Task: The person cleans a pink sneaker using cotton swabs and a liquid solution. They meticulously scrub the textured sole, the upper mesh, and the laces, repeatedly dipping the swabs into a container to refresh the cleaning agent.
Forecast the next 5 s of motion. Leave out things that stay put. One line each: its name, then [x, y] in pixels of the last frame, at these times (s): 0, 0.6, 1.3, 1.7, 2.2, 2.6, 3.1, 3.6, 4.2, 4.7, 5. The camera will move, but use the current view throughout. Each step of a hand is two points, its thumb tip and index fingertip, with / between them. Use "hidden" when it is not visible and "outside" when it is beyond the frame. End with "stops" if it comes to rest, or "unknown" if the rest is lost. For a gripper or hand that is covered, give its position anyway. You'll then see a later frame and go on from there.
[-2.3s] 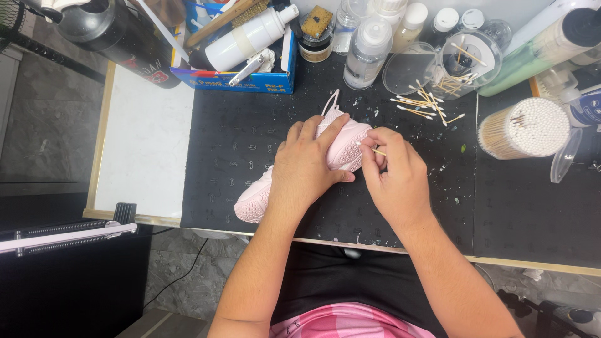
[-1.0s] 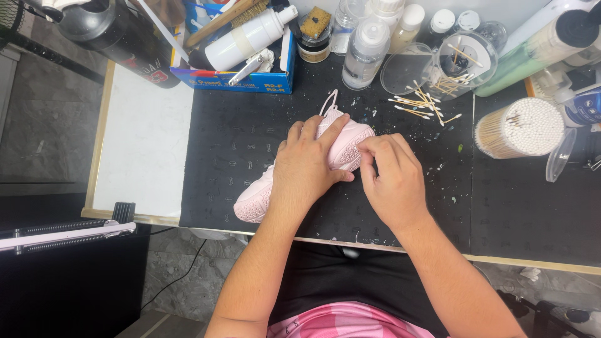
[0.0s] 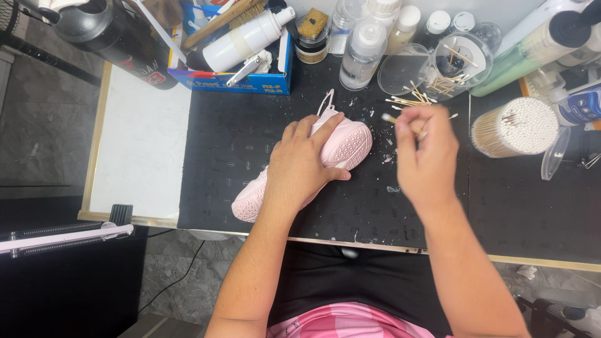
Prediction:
pink sneaker: [300, 168] [300, 171] [303, 169] [308, 174] [310, 174] [310, 174] [311, 174] [311, 174] [305, 171] stops
wooden cotton swab: [402, 125] [392, 31] [369, 155] [369, 161] [370, 160] [371, 156] [377, 160] [373, 159] [388, 163] [390, 159] [407, 154]
left hand: [347, 183]/[340, 113] [345, 183]/[341, 116] [350, 183]/[339, 114] [355, 181]/[342, 116] [354, 181]/[344, 117] [355, 181]/[345, 116] [355, 183]/[345, 118] [355, 182]/[344, 117] [346, 178]/[328, 110] stops
right hand: [402, 123]/[408, 115] [389, 37]/[393, 23] [357, 155]/[371, 145] [360, 161]/[369, 152] [362, 160]/[368, 149] [363, 158]/[368, 149] [366, 158]/[378, 148] [363, 160]/[371, 154] [377, 160]/[388, 152] [387, 158]/[383, 153] [396, 154]/[412, 142]

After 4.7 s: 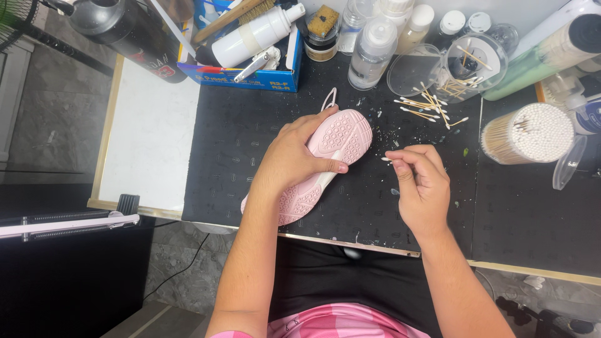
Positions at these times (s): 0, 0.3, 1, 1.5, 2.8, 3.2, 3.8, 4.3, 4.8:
wooden cotton swab: [398, 161] [416, 157] [410, 17] [358, 136] [357, 152] [365, 147] [362, 149] [382, 147] [400, 143]
right hand: [395, 160]/[391, 155] [405, 156]/[421, 145] [405, 16]/[413, 14] [356, 139]/[360, 134] [346, 151]/[356, 149] [359, 145]/[361, 142] [352, 147]/[359, 146] [373, 147]/[382, 142] [397, 144]/[404, 137]

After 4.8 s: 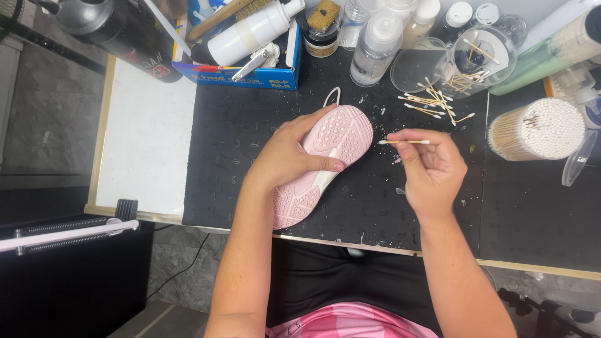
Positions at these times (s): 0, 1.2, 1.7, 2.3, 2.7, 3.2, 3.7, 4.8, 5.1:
wooden cotton swab: [405, 142] [403, 113] [382, 141] [375, 153] [374, 151] [372, 158] [376, 161] [379, 165] [378, 166]
left hand: [341, 173]/[334, 106] [346, 173]/[337, 105] [350, 177]/[340, 107] stops
right hand: [402, 143]/[408, 135] [396, 112]/[408, 110] [372, 139]/[380, 136] [366, 154]/[375, 151] [362, 146]/[374, 147] [365, 153]/[364, 150] [366, 158]/[370, 156] [368, 160]/[374, 161] [366, 159]/[374, 162]

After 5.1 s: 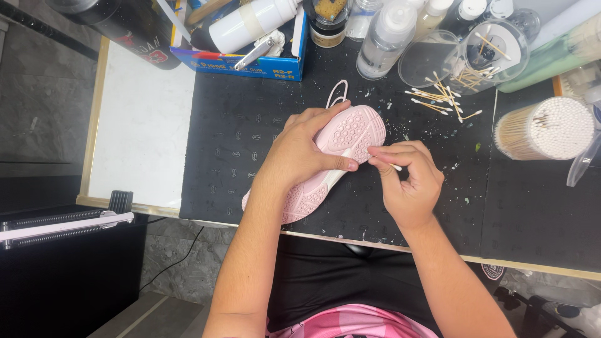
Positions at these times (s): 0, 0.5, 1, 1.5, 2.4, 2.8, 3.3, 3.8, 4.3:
pink sneaker: [316, 163] [316, 163] [316, 164] [317, 165] [314, 162] [315, 162] [315, 163] [310, 151] [295, 156]
wooden cotton swab: [385, 162] [395, 156] [388, 161] [378, 172] [375, 168] [386, 167] [388, 161] [419, 157] [432, 148]
left hand: [357, 175]/[347, 102] [357, 176]/[348, 103] [357, 178]/[347, 104] [354, 180]/[348, 104] [360, 164]/[343, 103] [361, 160]/[344, 102] [360, 162]/[344, 103] [331, 134]/[314, 82] [261, 154]/[223, 139]
right hand: [373, 155]/[381, 158] [381, 151]/[390, 152] [376, 159]/[385, 156] [366, 166]/[379, 175] [362, 159]/[380, 172] [376, 166]/[387, 166] [378, 161]/[385, 161] [419, 150]/[417, 152] [431, 148]/[434, 141]

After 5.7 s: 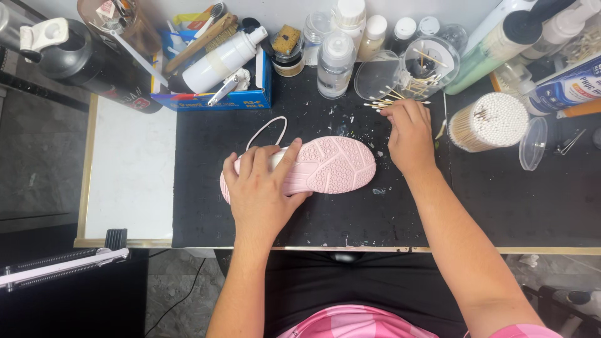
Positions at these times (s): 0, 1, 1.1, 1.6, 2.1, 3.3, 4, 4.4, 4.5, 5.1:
wooden cotton swab: [389, 110] [353, 44] [354, 46] [330, 149] [319, 149] [363, 35] [321, 143] [314, 149] [315, 146] [335, 134]
left hand: [308, 197]/[299, 142] [304, 194]/[292, 143] stops
right hand: [392, 119]/[385, 112] [356, 45]/[370, 47] [357, 46]/[372, 48] [328, 151]/[338, 142] [315, 151]/[325, 145] [361, 28]/[370, 26] [320, 144]/[321, 136] [311, 150]/[316, 146] [312, 146]/[316, 143] [332, 134]/[334, 129]

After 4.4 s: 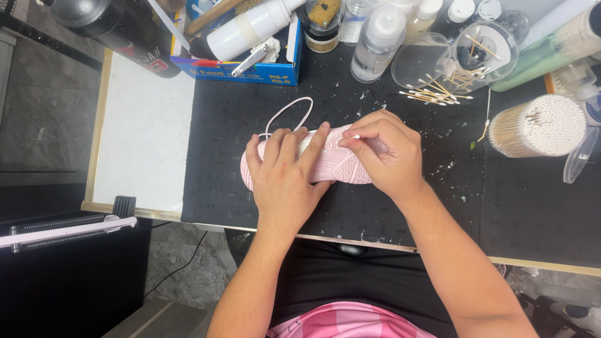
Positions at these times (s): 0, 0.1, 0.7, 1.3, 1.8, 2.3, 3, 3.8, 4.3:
wooden cotton swab: [349, 139] [352, 136] [374, 124] [365, 126] [369, 131] [376, 133] [372, 137] [373, 142] [405, 126]
right hand: [345, 139]/[352, 136] [348, 135]/[353, 132] [371, 124]/[373, 119] [362, 124]/[361, 119] [364, 129]/[374, 130] [369, 132]/[376, 131] [362, 136]/[369, 134] [368, 142]/[367, 138] [399, 126]/[404, 119]

